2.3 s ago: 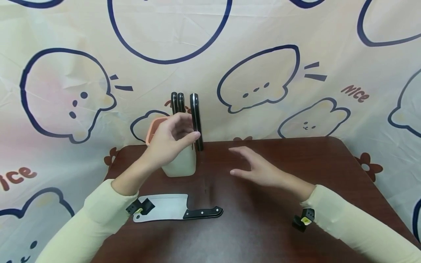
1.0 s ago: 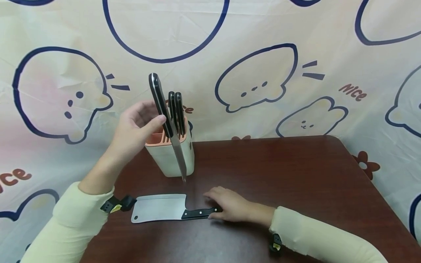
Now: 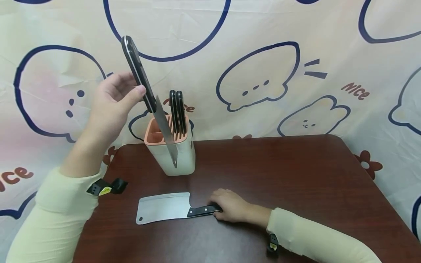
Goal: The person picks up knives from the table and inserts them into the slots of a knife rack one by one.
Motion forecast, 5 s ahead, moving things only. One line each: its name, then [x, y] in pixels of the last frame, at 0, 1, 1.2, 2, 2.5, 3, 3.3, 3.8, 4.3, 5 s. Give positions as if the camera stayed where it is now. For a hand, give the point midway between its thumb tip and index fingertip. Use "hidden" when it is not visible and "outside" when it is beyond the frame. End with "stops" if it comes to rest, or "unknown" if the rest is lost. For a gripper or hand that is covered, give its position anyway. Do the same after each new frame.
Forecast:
narrow-bladed knife with black handle: [153, 110] [138, 88] [138, 86] [146, 86] [152, 92] [156, 99] [160, 102] [165, 108] [166, 113] [166, 116]
cleaver with black handle: [180, 208] [195, 206] [199, 205] [220, 195] [239, 183] [259, 179] [271, 174] [283, 164] [286, 156] [280, 147]
left hand: [141, 82] [125, 60] [123, 58] [135, 59] [142, 67] [149, 77] [154, 86] [160, 99] [161, 109] [161, 115]
right hand: [206, 210] [222, 204] [225, 203] [246, 183] [263, 165] [280, 155] [290, 148] [299, 134] [297, 124] [287, 116]

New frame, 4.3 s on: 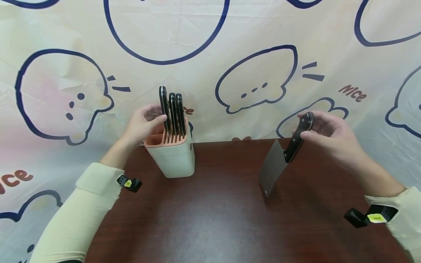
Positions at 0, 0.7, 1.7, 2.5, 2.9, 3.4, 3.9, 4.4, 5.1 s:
cleaver with black handle: [284, 157] [278, 148] [268, 144] [253, 146] [244, 148] [235, 146] [226, 143] [223, 142] [211, 141]
left hand: [161, 111] [161, 117] [158, 107] [190, 121] [202, 126] [216, 130] [221, 133] [220, 131] [208, 129]
right hand: [294, 125] [284, 117] [266, 116] [248, 119] [239, 120] [228, 118] [218, 114] [216, 110] [214, 100]

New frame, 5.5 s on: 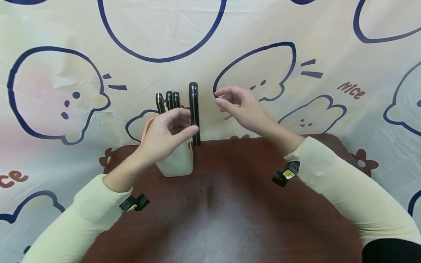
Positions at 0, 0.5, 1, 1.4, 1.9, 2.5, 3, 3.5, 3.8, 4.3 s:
cleaver with black handle: [197, 136] [172, 131] [149, 116] [136, 101] [128, 89] [127, 83] [136, 86] [143, 93] [146, 97] [149, 107]
left hand: [191, 123] [166, 111] [138, 91] [123, 73] [113, 59] [112, 55] [124, 60] [133, 71] [136, 79] [143, 96]
right hand: [210, 99] [204, 112] [192, 125] [185, 131] [179, 133] stops

